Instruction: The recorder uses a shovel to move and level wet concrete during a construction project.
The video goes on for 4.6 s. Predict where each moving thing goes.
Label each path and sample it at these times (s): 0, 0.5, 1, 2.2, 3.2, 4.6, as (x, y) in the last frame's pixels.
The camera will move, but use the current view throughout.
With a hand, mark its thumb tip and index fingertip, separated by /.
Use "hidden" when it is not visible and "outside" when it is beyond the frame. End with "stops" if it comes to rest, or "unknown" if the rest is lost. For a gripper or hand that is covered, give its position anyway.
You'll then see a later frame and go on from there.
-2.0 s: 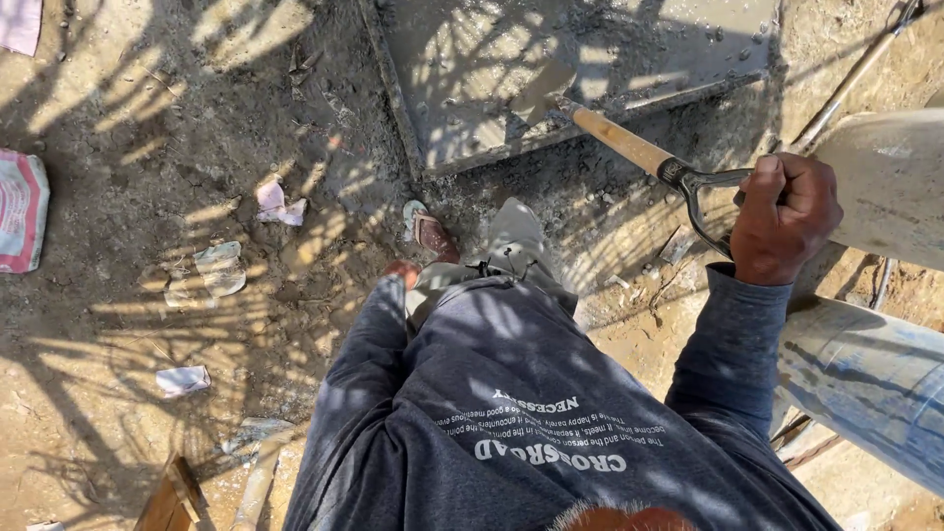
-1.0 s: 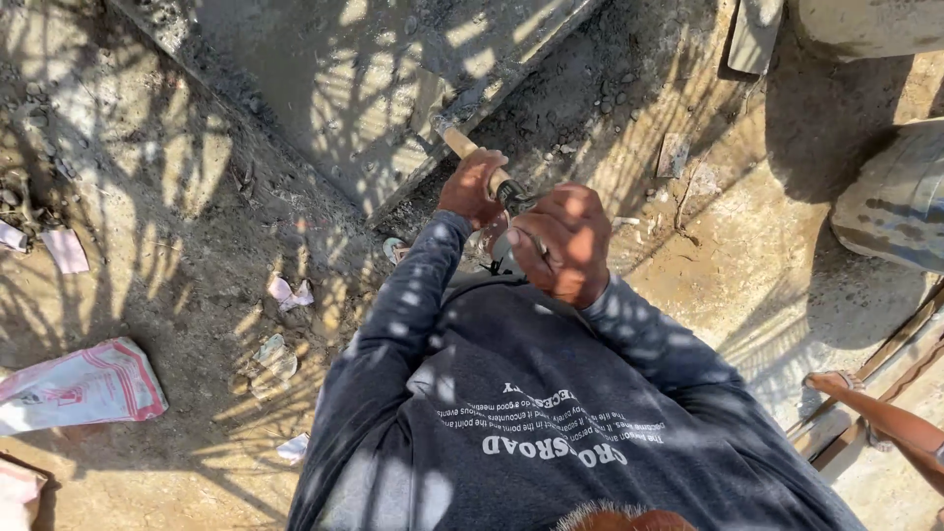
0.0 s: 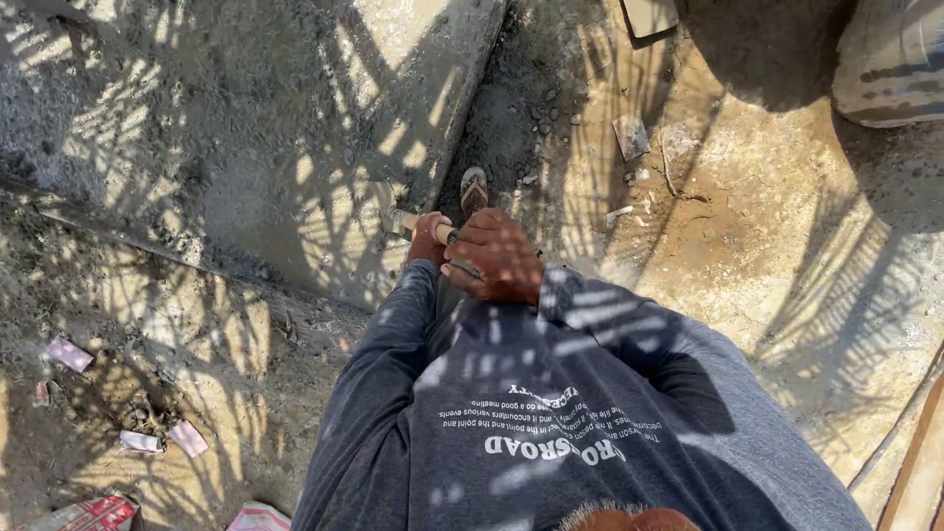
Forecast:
shovel with wooden shaft and black D-grip: (441, 233) (432, 169) (477, 135) (555, 22) outside outside
left hand: (462, 240)/(450, 222) (451, 197)/(438, 174) (483, 163)/(471, 153) (545, 72)/(532, 42) (503, 98)/(482, 104) (615, 80)/(609, 88)
right hand: (447, 270)/(448, 251) (449, 126)/(456, 100) (531, 88)/(531, 82) (643, 7)/outside outside outside

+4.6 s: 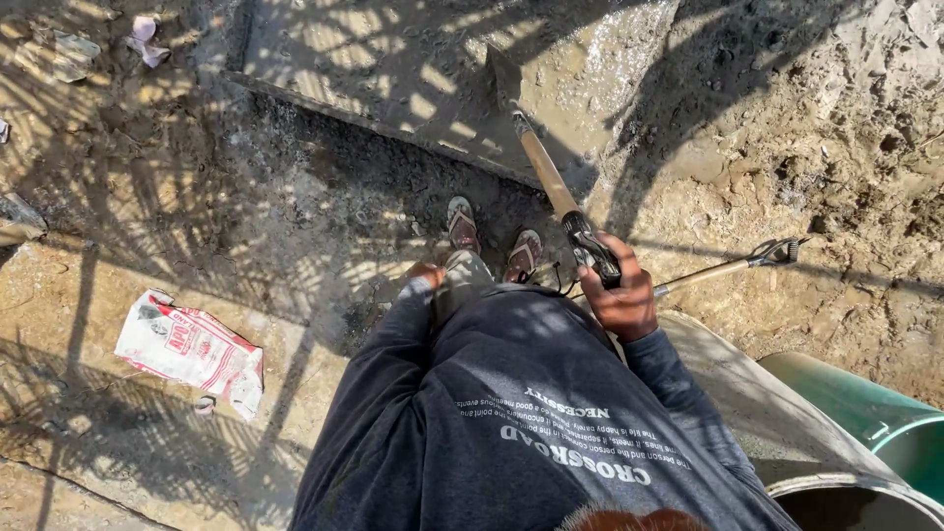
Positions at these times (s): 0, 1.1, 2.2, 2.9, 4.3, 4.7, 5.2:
shovel with wooden shaft and black D-grip: (547, 176) (571, 180) (542, 143) (610, 117) (561, 106) (562, 115) (614, 113)
left hand: (455, 275)/(453, 271) (465, 252)/(467, 254) (454, 244)/(454, 252) (489, 250)/(489, 255) (500, 283)/(502, 284) (504, 280)/(507, 280) (535, 264)/(538, 265)
right hand: (582, 270)/(589, 251) (593, 266)/(602, 274) (599, 224)/(622, 194) (679, 194)/(696, 156) (671, 84)/(677, 48) (677, 98)/(683, 63) (717, 122)/(718, 86)

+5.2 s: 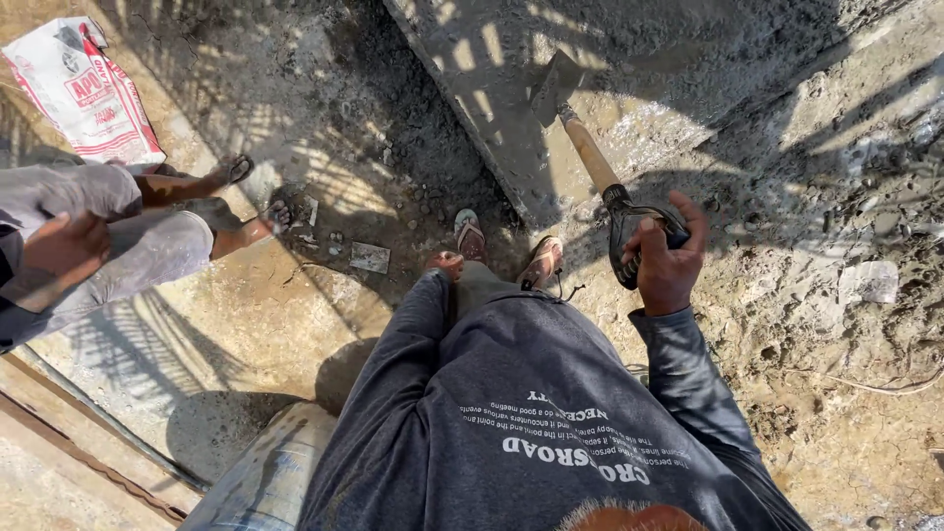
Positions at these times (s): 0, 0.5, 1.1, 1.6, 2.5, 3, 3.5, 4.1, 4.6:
shovel with wooden shaft and black D-grip: (592, 156) (601, 178) (608, 181) (624, 186) (603, 128) (580, 105) (612, 116) (636, 129) (651, 136)
left hand: (462, 250)/(463, 253) (483, 250)/(478, 250) (483, 254)/(475, 250) (490, 242)/(481, 239) (484, 172)/(569, 120) (556, 165)/(618, 119) (626, 168)/(636, 137) (454, 264)/(454, 250) (470, 278)/(468, 261)
right hand: (653, 219)/(674, 195) (638, 263)/(659, 234) (647, 261)/(666, 231) (662, 263)/(681, 235) (652, 214)/(675, 188) (624, 191)/(652, 167) (670, 206)/(693, 179) (729, 187)/(743, 160) (716, 175)/(730, 144)

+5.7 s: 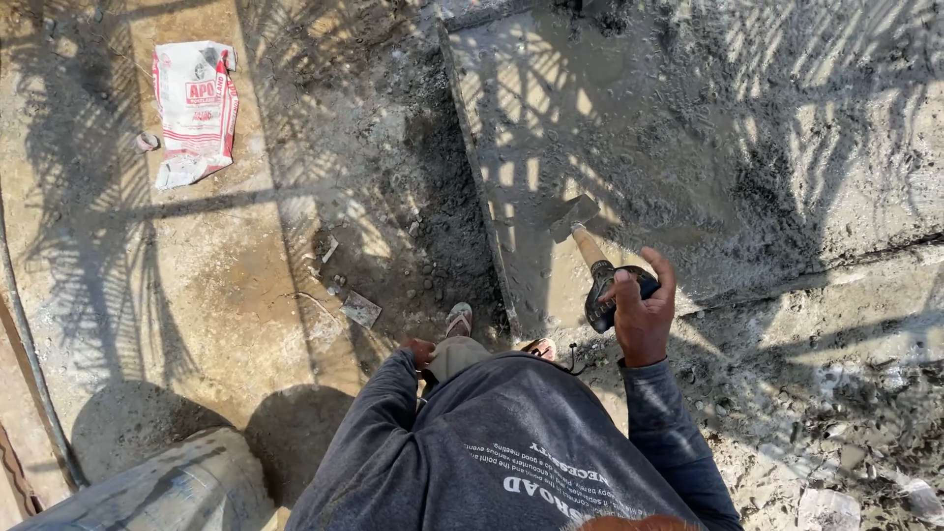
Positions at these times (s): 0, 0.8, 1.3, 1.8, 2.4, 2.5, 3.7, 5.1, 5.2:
shovel with wooden shaft and black D-grip: (592, 252) (576, 242) (575, 243) (577, 247) (563, 234) (556, 232) (608, 259) (502, 191) (507, 200)
left hand: (429, 366)/(433, 358) (430, 357)/(431, 347) (422, 368)/(429, 364) (426, 363)/(424, 359) (410, 362)/(405, 356) (403, 359)/(401, 353) (430, 371)/(428, 364) (361, 400)/(368, 401) (360, 396)/(368, 399)
right hand: (624, 275)/(642, 250) (620, 268)/(641, 245) (627, 264)/(647, 241) (628, 272)/(649, 249) (628, 238)/(652, 219) (620, 235)/(643, 216) (652, 270)/(668, 245) (601, 127)/(590, 155) (596, 120)/(588, 148)

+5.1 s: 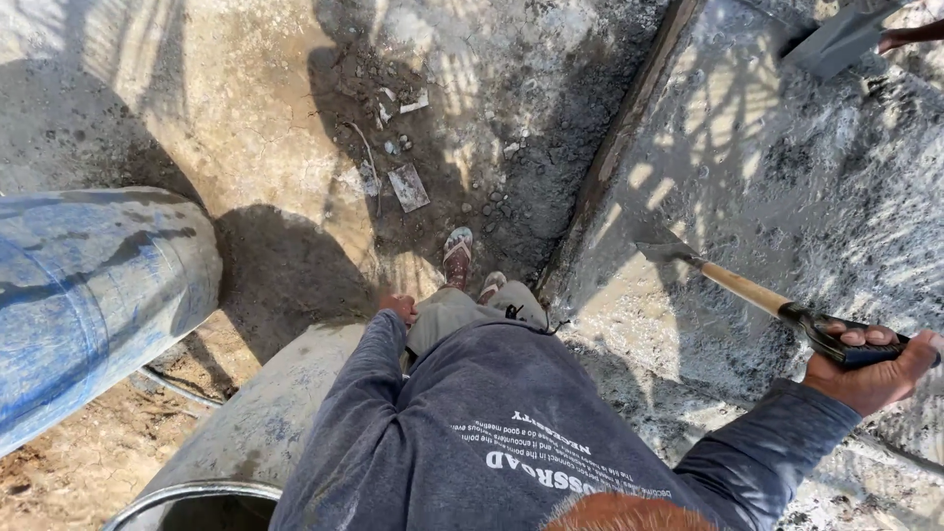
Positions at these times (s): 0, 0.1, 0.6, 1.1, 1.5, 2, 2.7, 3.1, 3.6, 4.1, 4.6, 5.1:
shovel with wooden shaft and black D-grip: (745, 289) (748, 305) (767, 297) (769, 305) (766, 301) (763, 295) (759, 302) (759, 307) (755, 306) (756, 311) (753, 315) (752, 324)
left hand: (410, 317)/(414, 322) (410, 313)/(415, 320) (413, 269)/(416, 270) (416, 276)/(420, 280) (416, 274)/(420, 277) (416, 276)/(422, 280) (416, 282)/(421, 282) (419, 278)/(424, 277) (417, 278)/(421, 276) stops
right hand: (933, 355)/(885, 354) (942, 351)/(895, 352) (938, 328)/(938, 326) (932, 351)/(935, 347) (921, 340)/(928, 335) (917, 329)/(925, 324) (913, 350)/(916, 344) (905, 367)/(913, 356) (901, 371)/(908, 357) (901, 381)/(907, 368) (890, 394)/(899, 378) (869, 415)/(882, 397)

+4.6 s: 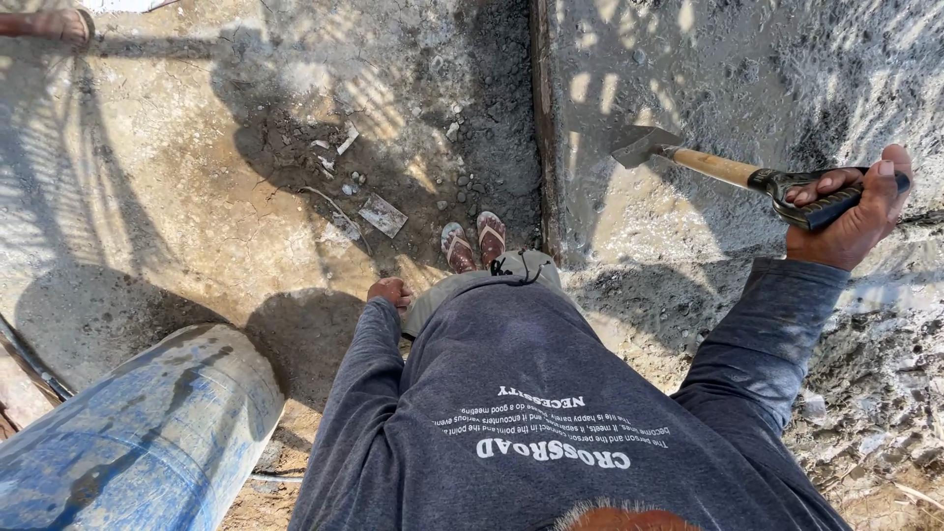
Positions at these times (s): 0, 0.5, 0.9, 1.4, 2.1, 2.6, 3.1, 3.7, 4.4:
shovel with wooden shaft and black D-grip: (715, 167) (717, 177) (721, 189) (757, 229) (760, 251) (685, 310) (628, 435) (551, 346) (567, 329)
left hand: (399, 284)/(404, 280) (401, 286)/(404, 284) (416, 274)/(417, 272) (455, 265)/(457, 266) (507, 214)/(501, 222) (652, 214)/(641, 241) (621, 355)/(610, 356) (584, 296)/(577, 294) (605, 263)/(594, 258)
right hand: (883, 178)/(889, 156) (870, 211)/(879, 185) (861, 243)/(865, 219) (851, 290)/(859, 266) (761, 332)/(775, 320) (789, 471)/(804, 439) (667, 528)/outside (530, 457)/(524, 465) (557, 437)/(553, 441)

